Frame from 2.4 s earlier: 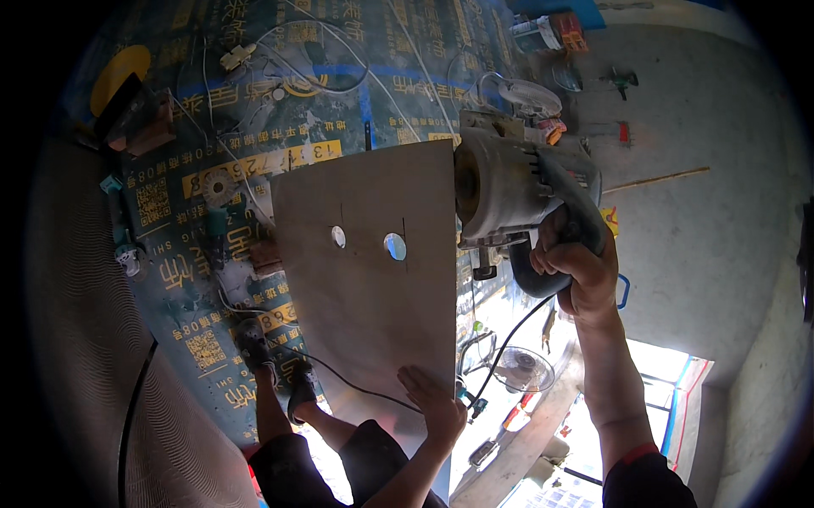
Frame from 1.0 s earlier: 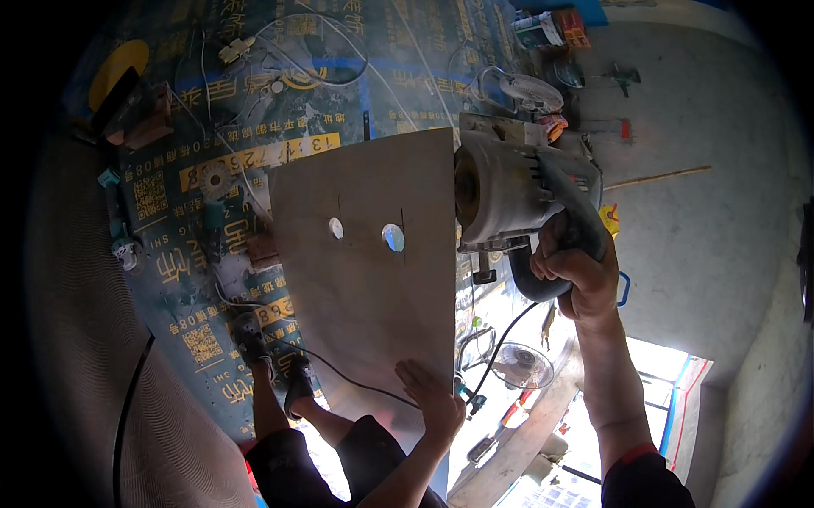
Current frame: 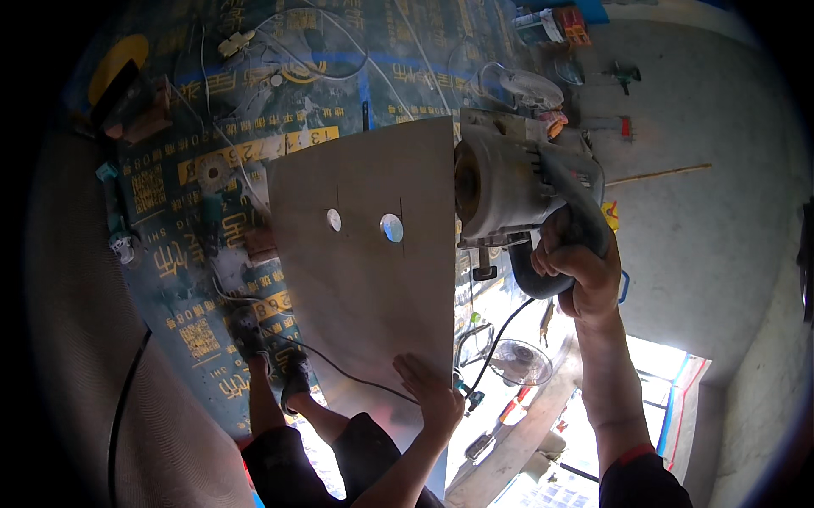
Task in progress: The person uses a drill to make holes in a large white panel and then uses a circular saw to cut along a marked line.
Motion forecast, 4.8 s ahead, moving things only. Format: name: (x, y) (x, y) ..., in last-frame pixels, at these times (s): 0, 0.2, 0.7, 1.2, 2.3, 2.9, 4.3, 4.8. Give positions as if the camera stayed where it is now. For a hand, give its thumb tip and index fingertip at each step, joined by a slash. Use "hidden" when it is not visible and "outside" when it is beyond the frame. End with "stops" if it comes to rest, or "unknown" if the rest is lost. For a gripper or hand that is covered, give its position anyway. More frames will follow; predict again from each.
gray handheld circular saw: (523, 190) (523, 191) (523, 196) (522, 202) (521, 215) (522, 223) (520, 239) (521, 246)
right hand: (562, 259)/(543, 185) (563, 261)/(544, 183) (562, 264)/(563, 248) (561, 268)/(560, 250) (561, 285)/(540, 212) (561, 294)/(543, 217) (554, 304)/(535, 258) (556, 310)/(534, 255)

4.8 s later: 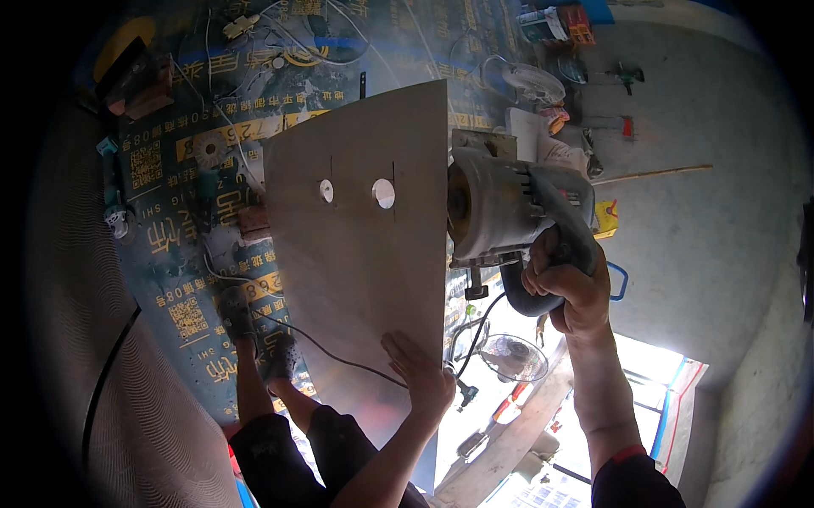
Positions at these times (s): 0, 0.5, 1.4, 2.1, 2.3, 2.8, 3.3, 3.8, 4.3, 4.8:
gray handheld circular saw: (514, 210) (514, 217) (513, 228) (513, 237) (514, 237) (515, 208) (516, 227) (514, 240) stops
right hand: (552, 279)/(529, 221) (552, 286)/(549, 266) (548, 296)/(530, 221) (545, 305)/(529, 236) (546, 305)/(534, 228) (554, 274)/(537, 236) (548, 293)/(535, 218) (545, 304)/(541, 286) (545, 310)/(534, 230) (550, 302)/(532, 251)

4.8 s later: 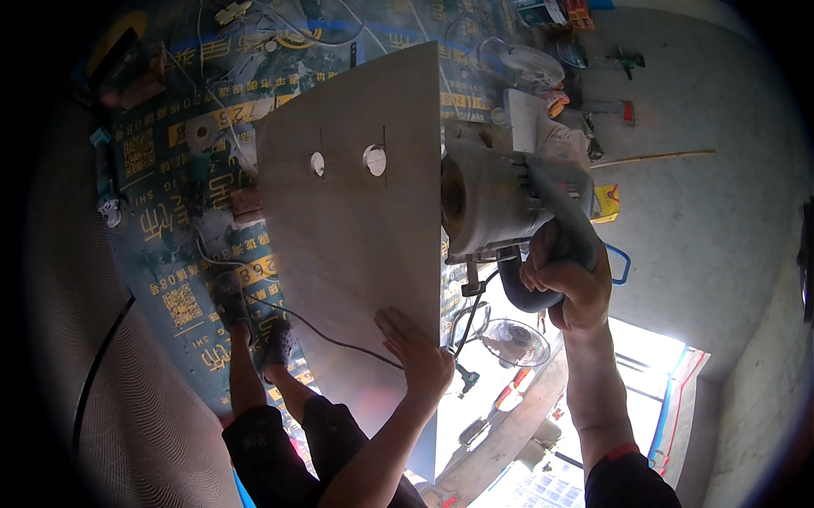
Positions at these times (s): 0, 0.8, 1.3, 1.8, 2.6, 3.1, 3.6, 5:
gray handheld circular saw: (511, 203) (509, 214) (508, 218) (508, 224) (506, 232) (508, 225) (506, 234) (507, 250)
right hand: (552, 271)/(531, 215) (548, 286)/(528, 234) (548, 289)/(528, 227) (546, 292)/(526, 235) (542, 303)/(522, 232) (545, 298)/(533, 211) (543, 307)/(524, 235) (544, 322)/(529, 234)

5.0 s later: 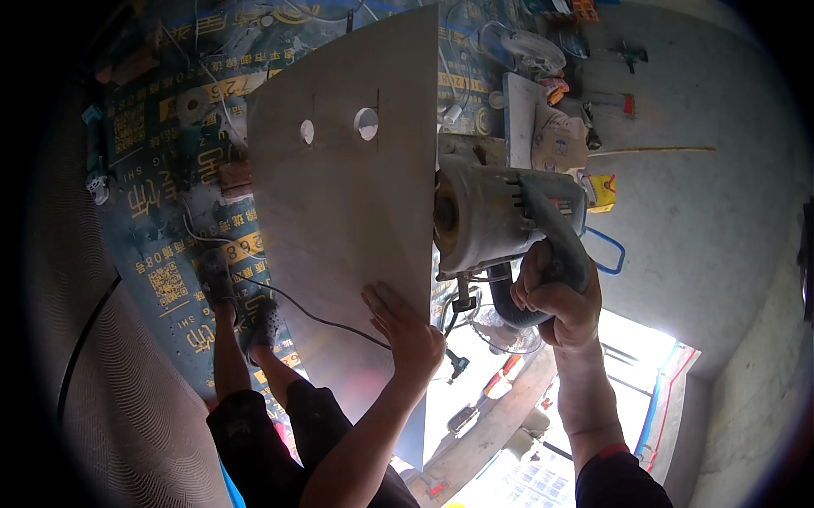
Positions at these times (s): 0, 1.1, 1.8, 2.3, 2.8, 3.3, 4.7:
gray handheld circular saw: (505, 220) (502, 232) (503, 236) (502, 240) (500, 245) (500, 252) (501, 254)
right hand: (545, 298)/(529, 205) (542, 311)/(529, 215) (539, 313)/(522, 230) (537, 321)/(521, 228) (537, 326)/(519, 235) (536, 334)/(520, 239) (530, 338)/(520, 248)

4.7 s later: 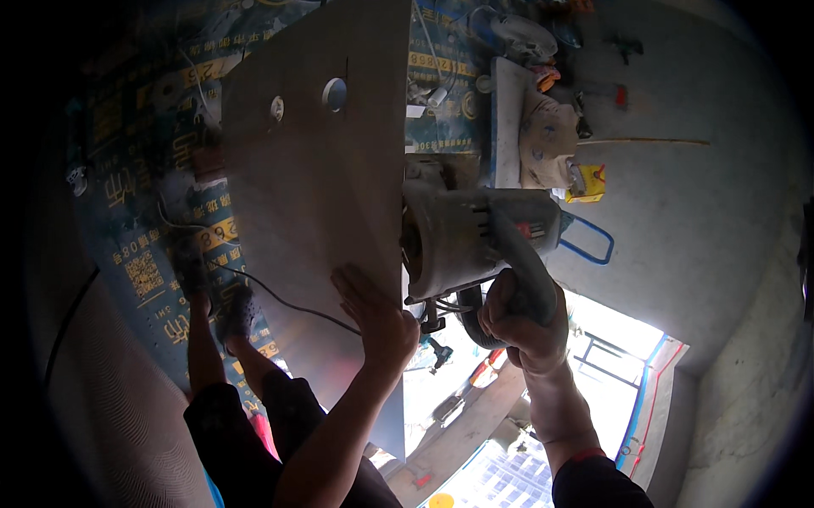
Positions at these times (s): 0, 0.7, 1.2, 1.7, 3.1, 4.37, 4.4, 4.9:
large pale tile with two holes: (319, 196) (315, 196) (254, 219) (221, 226) (223, 237) (286, 247) (289, 250) (276, 243)
gray handheld circular saw: (477, 239) (472, 247) (468, 338) (424, 393) (438, 411) outside outside (448, 458)
left hand: (390, 312)/(347, 270) (380, 314)/(345, 268) (316, 350)/(288, 296) (273, 308)/(234, 278) (211, 356)/(184, 327) (338, 97)/(335, 76) (337, 96)/(333, 78) (313, 86)/(311, 63)
right hand: (509, 333)/(499, 232) (516, 319)/(508, 239) (513, 351)/(492, 330) (462, 402)/(440, 387) (475, 425)/(458, 408) outside outside (480, 471)/(479, 471)

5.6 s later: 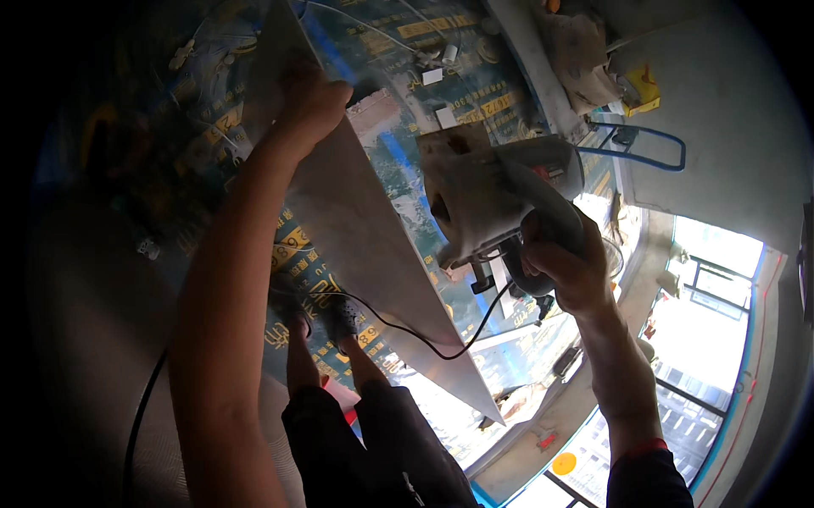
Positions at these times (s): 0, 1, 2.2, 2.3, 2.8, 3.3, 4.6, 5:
large pale tile with two holes: (354, 216) (372, 216) (384, 218) stops
gray handheld circular saw: (499, 197) (468, 173) (470, 175) (469, 176) (469, 180) (469, 185) (478, 197) (478, 200)
left hand: (340, 89)/(336, 94) (363, 96)/(362, 95) (375, 89)/(342, 56) (375, 80)/(326, 54) (375, 79)/(334, 52) (374, 88)/(350, 62) (372, 84)/(355, 67) (372, 86)/(359, 67)
right hand: (536, 252)/(514, 202) (513, 229)/(498, 193) (518, 234)/(491, 164) (516, 239)/(495, 149) (518, 248)/(499, 152) (517, 246)/(493, 200) (525, 271)/(501, 173) (525, 278)/(501, 177)

